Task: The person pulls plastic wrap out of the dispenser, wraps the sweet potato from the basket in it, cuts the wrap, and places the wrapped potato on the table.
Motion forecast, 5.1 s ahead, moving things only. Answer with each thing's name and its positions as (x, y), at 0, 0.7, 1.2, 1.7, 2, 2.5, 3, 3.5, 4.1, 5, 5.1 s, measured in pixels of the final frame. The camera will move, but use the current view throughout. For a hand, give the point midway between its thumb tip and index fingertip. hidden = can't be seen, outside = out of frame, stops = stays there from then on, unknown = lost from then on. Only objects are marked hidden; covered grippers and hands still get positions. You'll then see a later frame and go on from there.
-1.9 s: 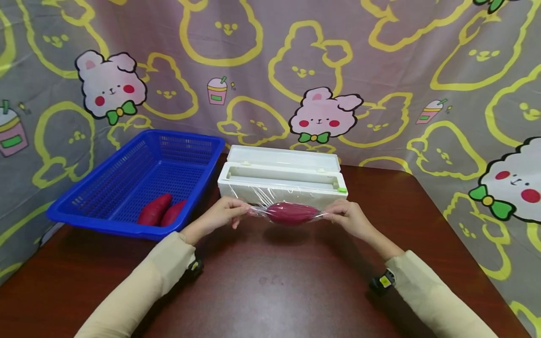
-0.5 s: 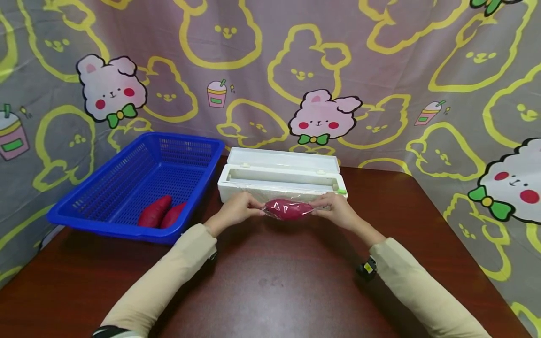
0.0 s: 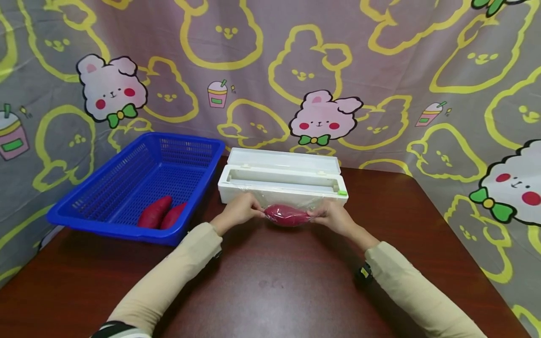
purple sweet potato in plastic wrap: (287, 215) (287, 218) (287, 219) (299, 226) stops
left hand: (265, 216) (263, 219) (266, 217) (286, 208) (304, 203) (331, 200) (338, 193) stops
right hand: (309, 219) (308, 222) (314, 215) (340, 193) (340, 191) (341, 193) stops

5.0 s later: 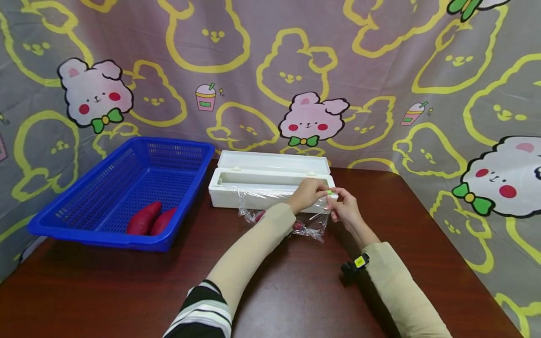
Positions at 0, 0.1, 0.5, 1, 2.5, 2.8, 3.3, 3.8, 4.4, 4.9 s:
green slide cutter: (330, 192) (329, 192) (328, 192) (327, 192) (305, 191) (283, 189) (280, 188) (272, 188) (243, 185) (240, 185)
left hand: (329, 193) (329, 193) (326, 194) (326, 194) (302, 192) (282, 190) (277, 191) (269, 190) (241, 186) (242, 186)

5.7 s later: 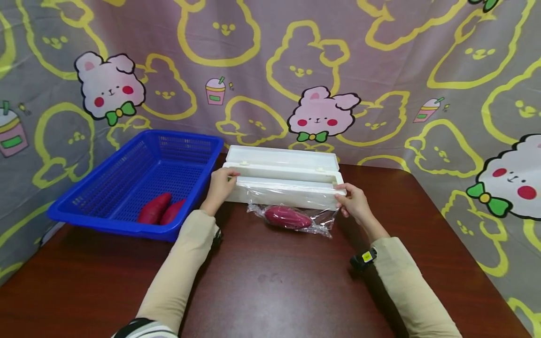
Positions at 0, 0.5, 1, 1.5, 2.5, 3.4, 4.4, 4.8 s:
purple sweet potato in plastic wrap: (287, 218) (287, 218) (287, 218) (286, 228) (287, 234) (287, 236) (289, 230) (290, 231)
left hand: (235, 176) (235, 169) (249, 186) (260, 217) (290, 233) (277, 232) (275, 231) (265, 236)
right hand: (335, 192) (334, 190) (341, 189) (335, 213) (304, 223) (296, 236) (304, 233) (306, 232)

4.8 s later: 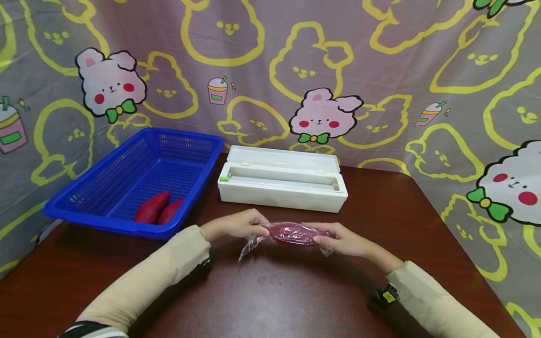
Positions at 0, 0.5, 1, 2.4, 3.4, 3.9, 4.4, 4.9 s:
purple sweet potato in plastic wrap: (293, 234) (296, 241) (295, 257) (295, 234) (313, 209) (358, 184) (371, 192) (372, 197)
left hand: (266, 237) (266, 238) (270, 247) (284, 227) (276, 203) (279, 212) stops
right hand: (308, 234) (315, 246) (315, 265) (306, 238) (327, 217) (369, 198) (377, 204) (378, 208)

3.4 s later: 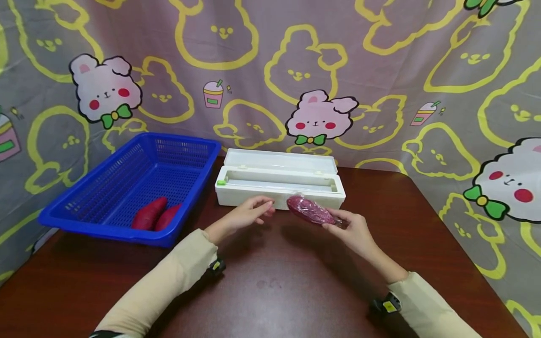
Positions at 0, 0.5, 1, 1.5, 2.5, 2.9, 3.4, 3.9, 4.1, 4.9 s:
purple sweet potato in plastic wrap: (311, 210) (354, 185) (368, 192) (369, 197) stops
left hand: (273, 205) (277, 214) (278, 215) (278, 216) (265, 209) (244, 185) (247, 180) (243, 181) (242, 181) (243, 165)
right hand: (325, 219) (367, 198) (375, 204) (376, 209) (359, 199) (338, 192) (319, 185) (319, 188) (319, 186) (319, 176)

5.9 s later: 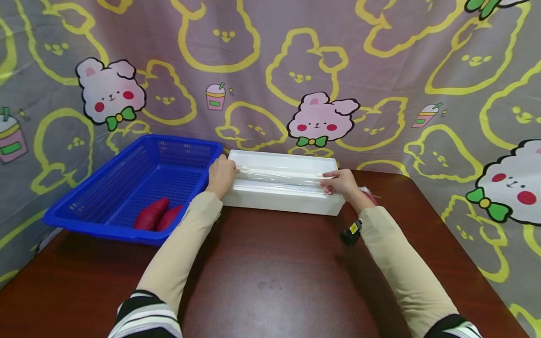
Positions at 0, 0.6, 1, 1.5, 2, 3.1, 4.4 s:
clear plastic wrap sheet: (281, 177) (280, 175) (281, 173) (282, 170) (284, 167) (284, 162) (286, 154)
left hand: (237, 171) (238, 169) (238, 166) (237, 161) (237, 157) (236, 149) (236, 134)
right hand: (322, 180) (323, 174) (326, 174) (330, 171) (334, 169) (336, 161) (342, 144)

